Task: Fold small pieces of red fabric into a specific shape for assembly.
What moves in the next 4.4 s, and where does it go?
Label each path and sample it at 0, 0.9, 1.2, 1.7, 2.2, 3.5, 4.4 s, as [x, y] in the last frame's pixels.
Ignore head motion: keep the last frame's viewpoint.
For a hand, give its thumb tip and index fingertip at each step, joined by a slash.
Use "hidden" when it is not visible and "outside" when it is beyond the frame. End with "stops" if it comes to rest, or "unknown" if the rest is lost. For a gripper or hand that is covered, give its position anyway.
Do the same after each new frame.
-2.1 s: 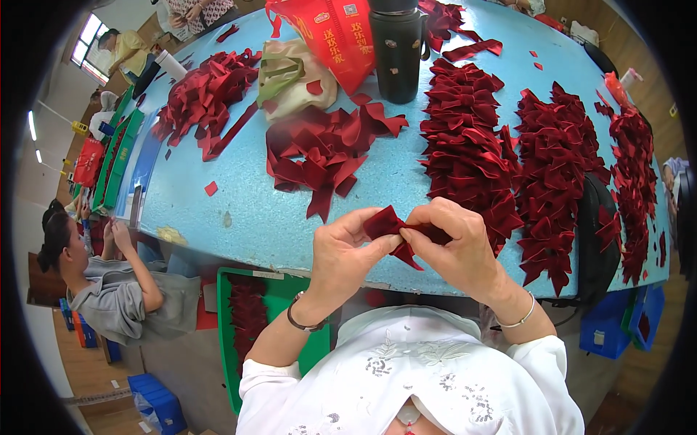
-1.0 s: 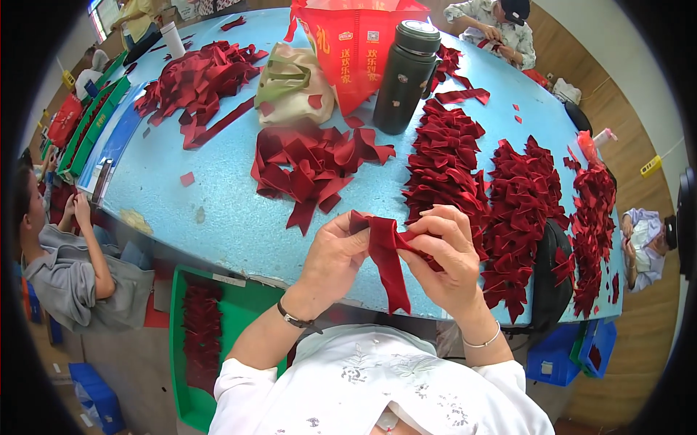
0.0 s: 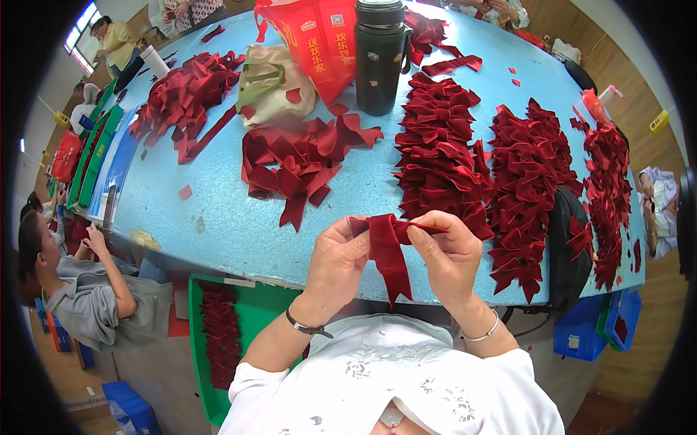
dark red velvet ribbon: [386, 236] [391, 239] [394, 242] [394, 248] [399, 258] [401, 239] [402, 246]
left hand: [372, 226]/[381, 220] [376, 228]/[379, 218] [380, 237]/[384, 223] [384, 244]/[390, 234] [389, 251]/[393, 240] [385, 267]/[386, 251] [385, 262]/[390, 259]
right hand: [411, 231]/[415, 221] [402, 242]/[405, 225] [413, 233]/[412, 225] [415, 239]/[413, 232] [415, 240]/[410, 238] [420, 232]/[419, 224] [418, 240]/[417, 232]

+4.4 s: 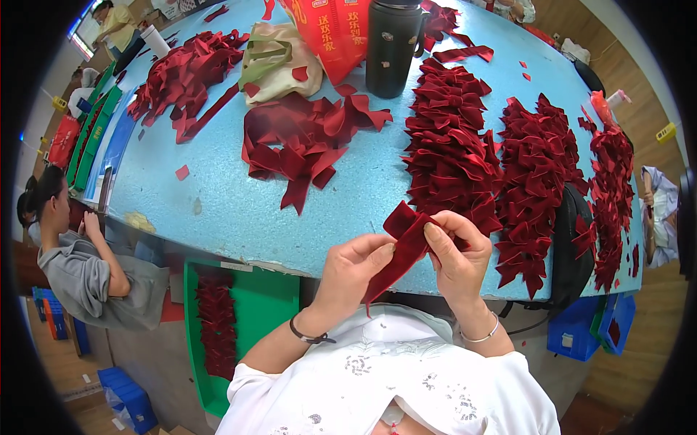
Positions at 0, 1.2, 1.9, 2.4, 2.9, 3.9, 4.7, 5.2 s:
dark red velvet ribbon: [411, 234] [397, 240] [385, 242] [389, 238] [393, 236] [391, 238] [404, 233] [411, 227]
left hand: [392, 250]/[397, 247] [392, 252]/[368, 228] [382, 241]/[369, 220] [390, 243]/[370, 219] [397, 247]/[379, 219] [376, 231]/[373, 226] [381, 233]/[374, 227] [405, 244]/[398, 235]
right hand: [429, 228]/[427, 220] [413, 235]/[412, 229] [413, 232]/[410, 223] [403, 248]/[404, 231] [406, 241]/[405, 228] [401, 238]/[402, 231] [412, 229]/[414, 226] [420, 229]/[422, 225]

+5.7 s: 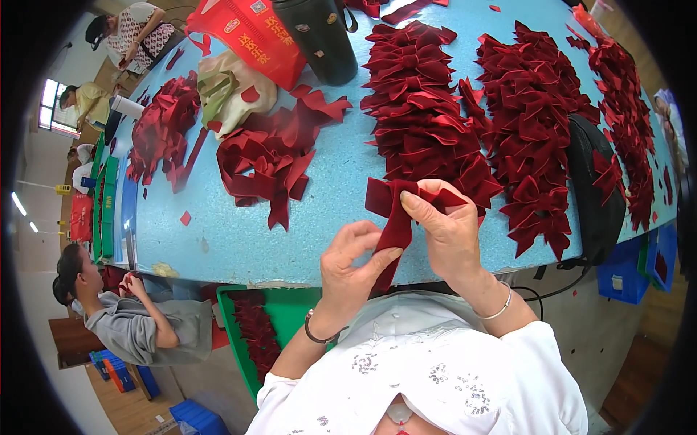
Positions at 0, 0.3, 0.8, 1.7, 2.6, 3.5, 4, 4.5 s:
dark red velvet ribbon: [397, 204] [397, 196] [380, 199] [389, 212] [381, 219] [375, 227] [366, 237] [366, 237]
left hand: [391, 249]/[384, 233] [394, 272]/[394, 254] [370, 281]/[363, 277] [368, 268]/[363, 260] [387, 279]/[388, 249] [379, 269]/[375, 258] [359, 260]/[335, 228] [354, 263]/[340, 222]
right hand: [409, 200]/[410, 188] [410, 190]/[412, 177] [392, 193]/[395, 181] [398, 208]/[401, 200] [388, 215]/[394, 206] [378, 226]/[385, 219] [375, 234]/[377, 227] [381, 245]/[373, 230]

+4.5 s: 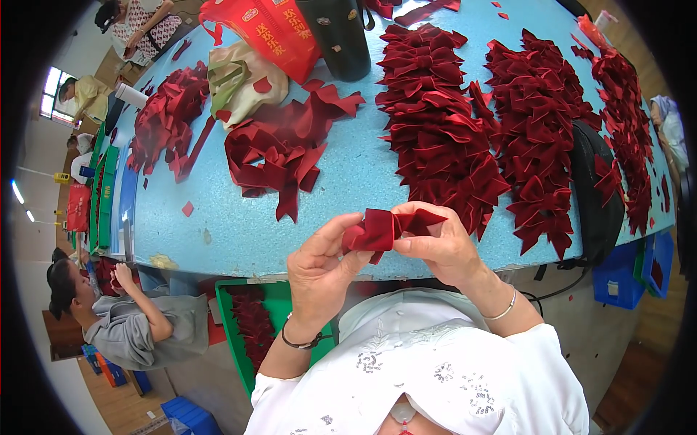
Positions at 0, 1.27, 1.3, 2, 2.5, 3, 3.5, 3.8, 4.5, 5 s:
left hand: [369, 253]/[356, 212] [355, 246]/[347, 231] [355, 246]/[347, 231] [366, 240]/[356, 227] [363, 235]/[350, 224] [370, 233]/[356, 225] [381, 234]/[368, 223] [379, 237]/[361, 228] [376, 239]/[354, 224] [379, 250]/[358, 229]

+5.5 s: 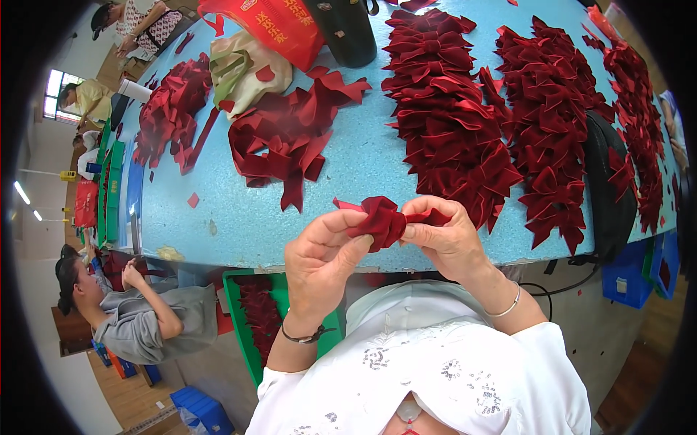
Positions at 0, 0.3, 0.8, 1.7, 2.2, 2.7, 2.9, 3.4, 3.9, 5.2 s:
dark red velvet ribbon: [383, 221] [384, 218] [390, 212] [396, 207] [393, 217] [397, 213] [396, 212] [405, 202] [401, 208] [389, 211]
left hand: [372, 245]/[361, 213] [374, 242]/[353, 225] [378, 236]/[361, 235] [402, 230]/[351, 195] [402, 237]/[367, 205] [383, 229]/[352, 203] [382, 228]/[352, 213] [410, 234]/[358, 197] [401, 228]/[351, 189] [390, 226]/[357, 193]

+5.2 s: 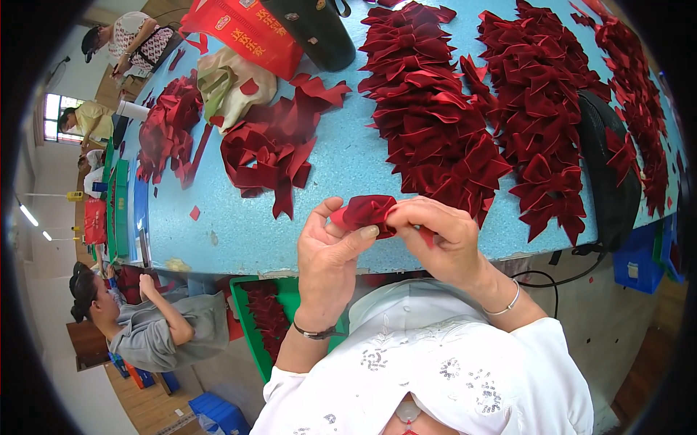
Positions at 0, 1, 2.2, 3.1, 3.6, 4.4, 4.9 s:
dark red velvet ribbon: [370, 214] [372, 220] [372, 220] [370, 224] stops
left hand: [371, 229]/[341, 198] [377, 241]/[346, 204] [382, 244]/[323, 205] [371, 244]/[331, 208] [377, 248]/[343, 212] [373, 245]/[350, 210] [372, 247]/[332, 210]
right hand: [396, 231]/[395, 219] [391, 235]/[388, 218] [404, 241]/[393, 224] [400, 239]/[398, 228] [386, 242]/[385, 221] [388, 246]/[387, 223] [397, 242]/[388, 229]

